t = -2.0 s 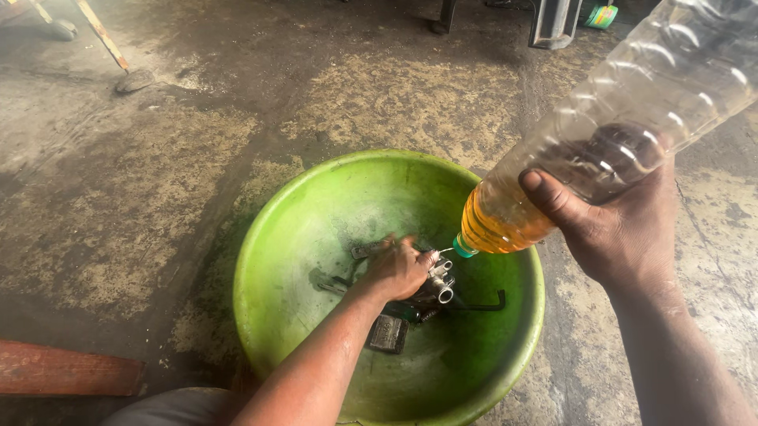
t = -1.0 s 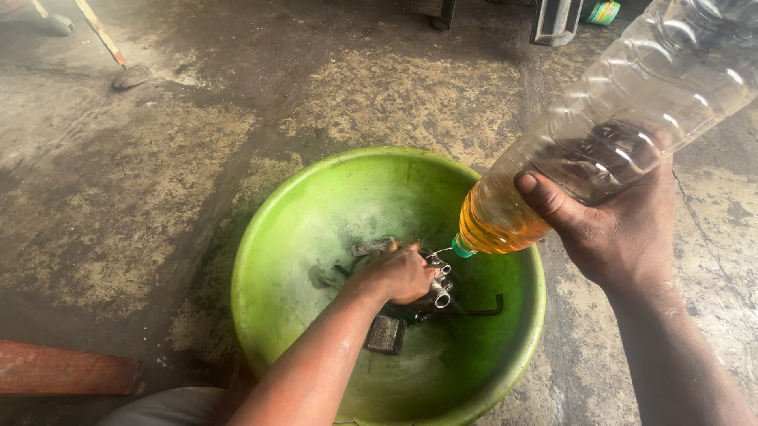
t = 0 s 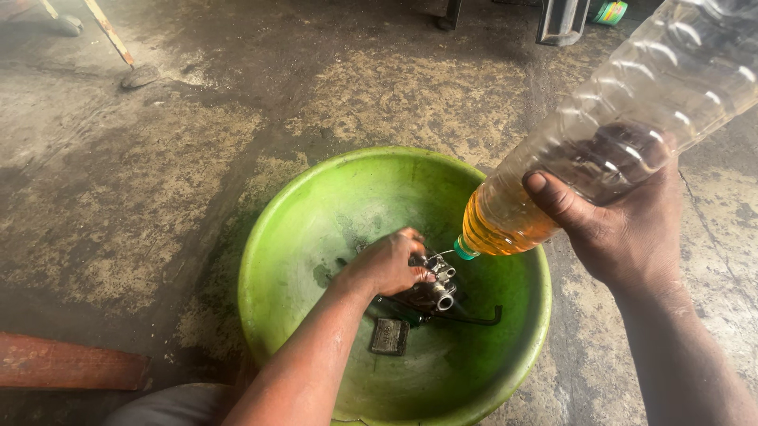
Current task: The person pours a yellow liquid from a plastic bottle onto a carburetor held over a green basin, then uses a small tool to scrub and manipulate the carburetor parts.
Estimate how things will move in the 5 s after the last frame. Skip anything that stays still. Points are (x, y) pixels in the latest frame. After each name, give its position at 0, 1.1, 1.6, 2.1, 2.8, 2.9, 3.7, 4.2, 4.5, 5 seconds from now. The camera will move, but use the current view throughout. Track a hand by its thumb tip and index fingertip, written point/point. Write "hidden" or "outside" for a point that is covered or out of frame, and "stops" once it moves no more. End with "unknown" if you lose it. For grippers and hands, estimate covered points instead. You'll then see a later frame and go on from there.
metal carburetor: (432, 285) (443, 281) (432, 261) (439, 260) (444, 269) (445, 263) (449, 269) stops
left hand: (433, 280)/(423, 256) (427, 290)/(427, 268) (425, 264)/(411, 245) (428, 259)/(429, 223) (429, 265)/(433, 249) (431, 261)/(426, 263) (432, 266)/(428, 263) (440, 270)/(432, 249) (432, 265)/(428, 247) (428, 278)/(410, 251)
right hand: (535, 191)/(604, 134) (542, 185)/(613, 132) (546, 186)/(619, 132) (548, 184)/(618, 129) (546, 184)/(617, 129) (544, 182)/(617, 129) (543, 182)/(618, 123) (542, 184)/(616, 124) (552, 187)/(625, 126) (549, 188)/(621, 127)

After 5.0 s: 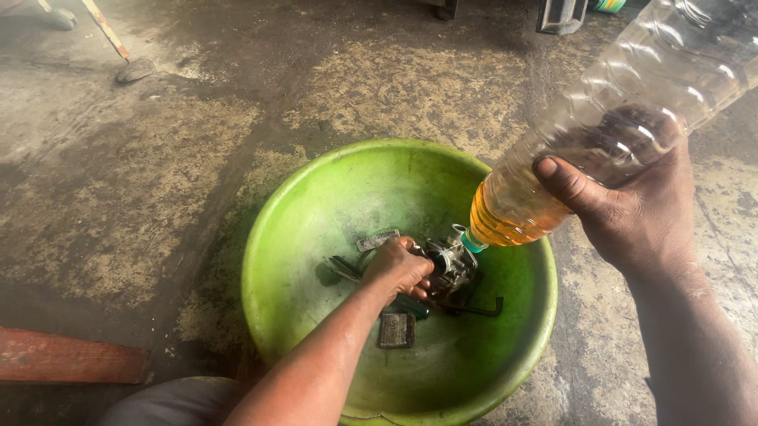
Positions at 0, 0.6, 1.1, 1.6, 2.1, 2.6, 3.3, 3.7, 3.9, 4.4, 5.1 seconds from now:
left hand: (426, 270)/(409, 243) (428, 269)/(420, 247) (434, 269)/(411, 242) (437, 264)/(414, 244) (437, 266)/(411, 244) (436, 266)/(421, 240) (431, 261)/(433, 253) (432, 253)/(434, 243) (431, 264)/(437, 240) (427, 263)/(430, 255) (442, 262)/(447, 245)
right hand: (547, 176)/(620, 114) (539, 180)/(615, 115) (541, 179)/(613, 115) (527, 183)/(585, 126) (535, 178)/(604, 123) (539, 175)/(609, 119) (538, 179)/(601, 124) (530, 182)/(594, 127) (531, 177)/(598, 121) (541, 174)/(611, 116) (563, 168)/(632, 117)

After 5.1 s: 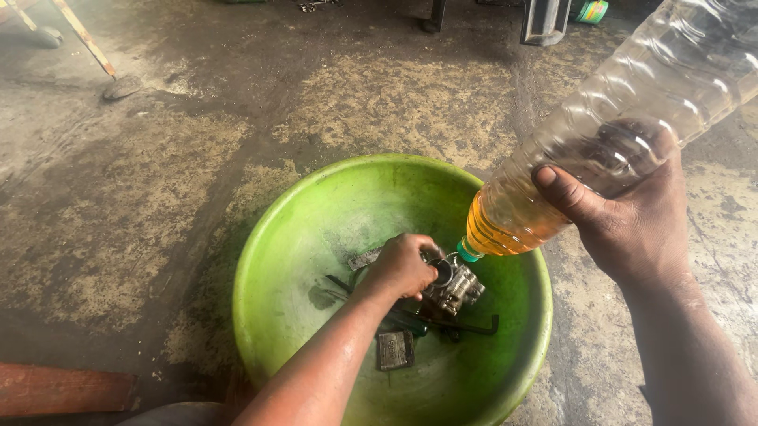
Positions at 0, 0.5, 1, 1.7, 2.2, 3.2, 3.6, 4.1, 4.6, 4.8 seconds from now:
clear plastic bottle with green cap: (619, 121) (613, 120) (611, 123) (601, 122) (613, 118) (631, 118) (622, 118) (616, 117) (612, 118) (610, 119)
metal carburetor: (452, 284) (444, 275) (451, 283) (452, 277) (443, 269) (457, 280) (449, 276) (442, 273) stops
left hand: (435, 274)/(439, 256) (412, 273)/(415, 273) (424, 284)/(426, 281) (440, 279)/(435, 286) (422, 259)/(415, 286) (442, 293)/(437, 275) (427, 296)/(436, 268) (422, 291)/(425, 275) (417, 286)/(426, 274) (425, 285)/(430, 277)
right hand: (548, 181)/(613, 128) (540, 183)/(609, 128) (533, 188)/(595, 133) (527, 189)/(595, 132) (543, 180)/(608, 129) (534, 179)/(596, 133) (536, 176)/(596, 132) (531, 177)/(594, 132) (531, 182)/(592, 132) (529, 185)/(586, 134)

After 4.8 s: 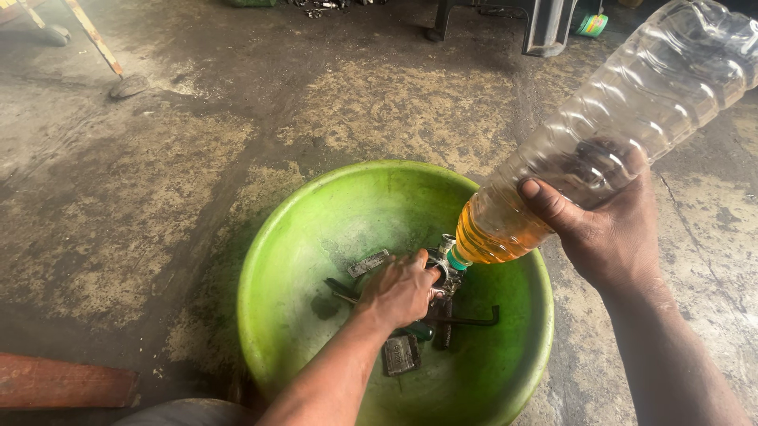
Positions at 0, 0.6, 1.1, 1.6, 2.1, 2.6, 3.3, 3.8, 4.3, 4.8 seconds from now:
left hand: (425, 291)/(429, 283) (430, 286)/(427, 277) (425, 296)/(428, 279) (431, 291)/(432, 273) (430, 286)/(426, 270) (432, 289)/(421, 266) (425, 290)/(432, 269) (428, 286)/(425, 259) (429, 284)/(434, 271) (443, 279)/(430, 247)
right hand: (531, 193)/(586, 146) (521, 204)/(579, 148) (521, 203)/(575, 151) (513, 202)/(576, 148) (515, 202)/(575, 150) (515, 202)/(578, 145) (516, 201)/(576, 147) (528, 196)/(599, 143) (540, 193)/(603, 141) (545, 186)/(610, 137)

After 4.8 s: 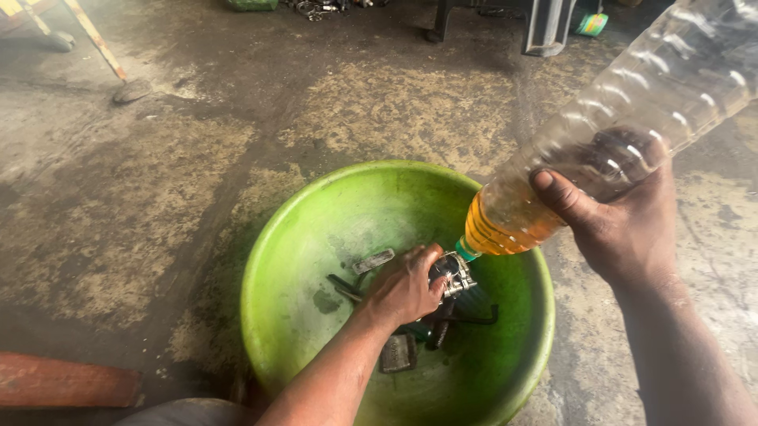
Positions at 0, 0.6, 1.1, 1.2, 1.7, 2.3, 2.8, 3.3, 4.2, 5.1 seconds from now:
clear plastic bottle with green cap: (616, 123) (612, 128) (604, 129) (605, 129) (619, 125) (625, 120) (628, 123) (635, 125) (670, 173) (638, 235)
metal carburetor: (451, 277) (448, 288) (452, 294) (458, 295) (458, 293) (460, 284) (461, 288) (461, 296) (428, 237) (402, 244)
left hand: (446, 278)/(433, 247) (427, 271)/(432, 265) (430, 288)/(437, 280) (446, 289)/(452, 263) (456, 295)/(447, 263) (458, 299)/(447, 260) (448, 309)/(440, 271) (448, 301)/(448, 271) (422, 227)/(410, 224) (384, 218)/(397, 225)
right hand: (544, 183)/(609, 134) (534, 190)/(597, 142) (534, 191)/(600, 141) (537, 192)/(601, 139) (547, 181)/(609, 139) (554, 181)/(620, 136) (558, 182)/(618, 136) (570, 176)/(632, 133) (688, 137)/(624, 146) (587, 322)/(567, 295)

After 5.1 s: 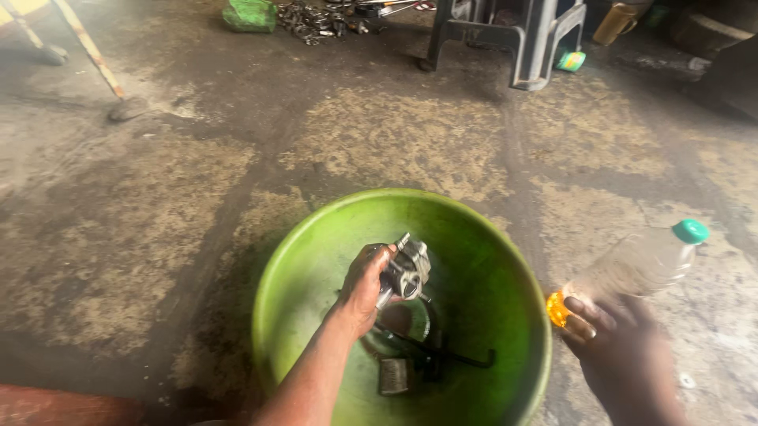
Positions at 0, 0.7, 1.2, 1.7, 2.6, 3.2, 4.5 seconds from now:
metal carburetor: (405, 270) (408, 267) (422, 291) (416, 303) (412, 300) (404, 294) (407, 280)
small thin scrubbing tool: hidden (430, 310) (458, 294) (450, 298) (448, 287) (441, 286) (470, 267)
left hand: (389, 246)/(399, 250) (400, 256)/(412, 232) (418, 261)/(418, 278) (419, 269)/(411, 275) (417, 259)/(404, 261) (406, 258)/(405, 272) (395, 254)/(407, 250)
right hand: (576, 345)/(557, 318) (436, 325)/(441, 315) (460, 302)/(459, 290) (456, 313)/(447, 297) (453, 308)/(444, 287) (449, 308)/(441, 288) (486, 281)/(478, 270)

